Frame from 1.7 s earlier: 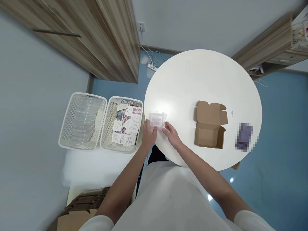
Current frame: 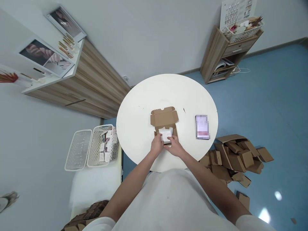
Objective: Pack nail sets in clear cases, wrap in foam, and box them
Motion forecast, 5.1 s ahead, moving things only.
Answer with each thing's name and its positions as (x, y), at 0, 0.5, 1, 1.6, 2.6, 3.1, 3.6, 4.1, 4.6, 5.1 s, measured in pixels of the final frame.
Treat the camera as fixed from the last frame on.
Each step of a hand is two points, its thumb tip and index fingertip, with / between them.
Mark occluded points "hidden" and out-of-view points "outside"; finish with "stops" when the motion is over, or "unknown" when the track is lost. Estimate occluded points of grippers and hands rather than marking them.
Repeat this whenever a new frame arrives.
brown cardboard mailer box: (165, 124) (165, 124) (165, 128) (166, 134) (170, 138) (171, 138) (168, 139) (167, 135) (165, 135) (162, 136)
foam-wrapped nail case: (166, 135) (167, 137) (169, 142) (169, 142) (169, 142) (169, 142) (166, 144) (160, 143) (159, 142) (157, 148)
left hand: (162, 142)/(162, 135) (160, 138)/(161, 133) (147, 119)/(152, 121) (159, 138)/(152, 128) (162, 151)/(155, 140) (166, 158)/(156, 142) (169, 162)/(171, 154) (174, 164)/(179, 141) (171, 162)/(179, 140) (156, 148)/(149, 136)
right hand: (164, 146)/(167, 138) (171, 134)/(171, 128) (178, 114)/(174, 117) (176, 128)/(175, 124) unknown

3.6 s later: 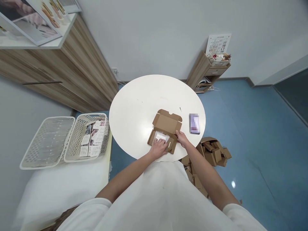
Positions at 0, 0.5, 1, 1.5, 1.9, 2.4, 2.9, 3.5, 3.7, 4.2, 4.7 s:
left hand: (166, 153)/(168, 146) (173, 153)/(176, 134) (170, 152)/(176, 133) (155, 140)/(149, 128) (159, 149)/(151, 131) (153, 129)/(152, 127) (152, 130)/(152, 129) (152, 131)/(152, 130) (153, 131)/(152, 130) (146, 124)/(152, 127) (151, 132)/(152, 130)
right hand: (176, 131)/(173, 132) (176, 143)/(177, 137) (176, 141)/(175, 139) (173, 138)/(173, 136) (172, 139)/(175, 130) (171, 137)/(172, 129) (172, 134)/(173, 129) (169, 135)/(175, 130) (171, 137)/(173, 132) (171, 137)/(170, 132) (170, 136)/(170, 133)

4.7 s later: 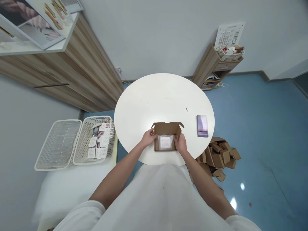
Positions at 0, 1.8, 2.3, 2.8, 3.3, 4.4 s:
brown cardboard mailer box: (167, 135) (168, 145) (167, 146) (165, 149) stops
left hand: (157, 135)/(158, 133) (156, 143)/(153, 138) (158, 148)/(155, 143) (156, 155)/(157, 145) (158, 164)/(153, 147) (151, 145)/(153, 144)
right hand: (176, 139)/(176, 136) (176, 150)/(176, 138) (182, 147)/(179, 140) (174, 160)/(175, 146) (172, 160)/(175, 147) (177, 148)/(174, 143)

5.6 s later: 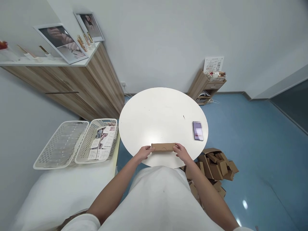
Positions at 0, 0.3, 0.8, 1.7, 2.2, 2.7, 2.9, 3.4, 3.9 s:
brown cardboard mailer box: (163, 148) (164, 152) (167, 153) (179, 151) (238, 171) (254, 174) (254, 174) hidden hidden
left hand: (155, 148)/(153, 148) (155, 156)/(155, 149) (160, 156)/(156, 147) (172, 154)/(169, 145) (231, 168)/(229, 159) (240, 174)/(236, 163) (223, 159)/(218, 153) (180, 156)/(175, 155) (173, 161)/(168, 159)
right hand: (174, 147)/(174, 144) (176, 154)/(176, 148) (176, 158)/(178, 150) (187, 156)/(187, 149) (245, 180)/(246, 178) (262, 188)/(273, 195) (239, 166)/(244, 165) (196, 136)/(196, 132) (195, 138)/(195, 134)

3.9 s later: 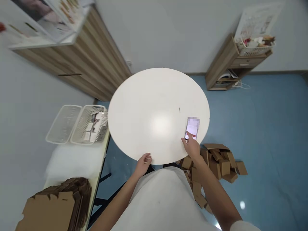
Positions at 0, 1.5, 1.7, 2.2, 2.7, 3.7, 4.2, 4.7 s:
white card of red press-on nails: (91, 126) (91, 126) (91, 126) (90, 128) (92, 128) (96, 154) (123, 159) (151, 139)
left hand: (152, 158)/(151, 154) (71, 172)/(77, 167) (69, 158)/(74, 154) (86, 131)/(88, 130) (85, 129)/(89, 128) (83, 160)/(88, 154) (112, 161)/(115, 153) (141, 145)/(142, 141)
right hand: (184, 139)/(188, 133) (90, 156)/(90, 152) (86, 143)/(87, 140) (90, 130)/(90, 126) (93, 130)/(94, 127) (91, 160)/(95, 154) (121, 164)/(125, 154) (153, 147)/(156, 146)

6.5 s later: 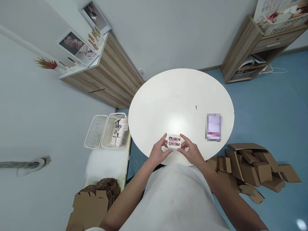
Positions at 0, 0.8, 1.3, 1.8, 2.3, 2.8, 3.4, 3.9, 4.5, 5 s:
white card of red press-on nails: (174, 141) (157, 149) (138, 138) (137, 133) (137, 131) (136, 132) (136, 132) (136, 132) (136, 132) hidden
left hand: (172, 150)/(167, 134) (157, 155)/(153, 142) (138, 143)/(136, 135) (136, 143)/(137, 136) (137, 142)/(137, 134) (138, 151)/(135, 142) (129, 170)/(129, 162) (106, 192)/(107, 181) (95, 174)/(97, 167) (88, 151)/(87, 147)
right hand: (179, 150)/(181, 135) (162, 154)/(160, 141) (143, 142)/(143, 134) (139, 142)/(139, 135) (140, 140)/(139, 133) (144, 147)/(142, 137) (146, 169)/(143, 160) unknown

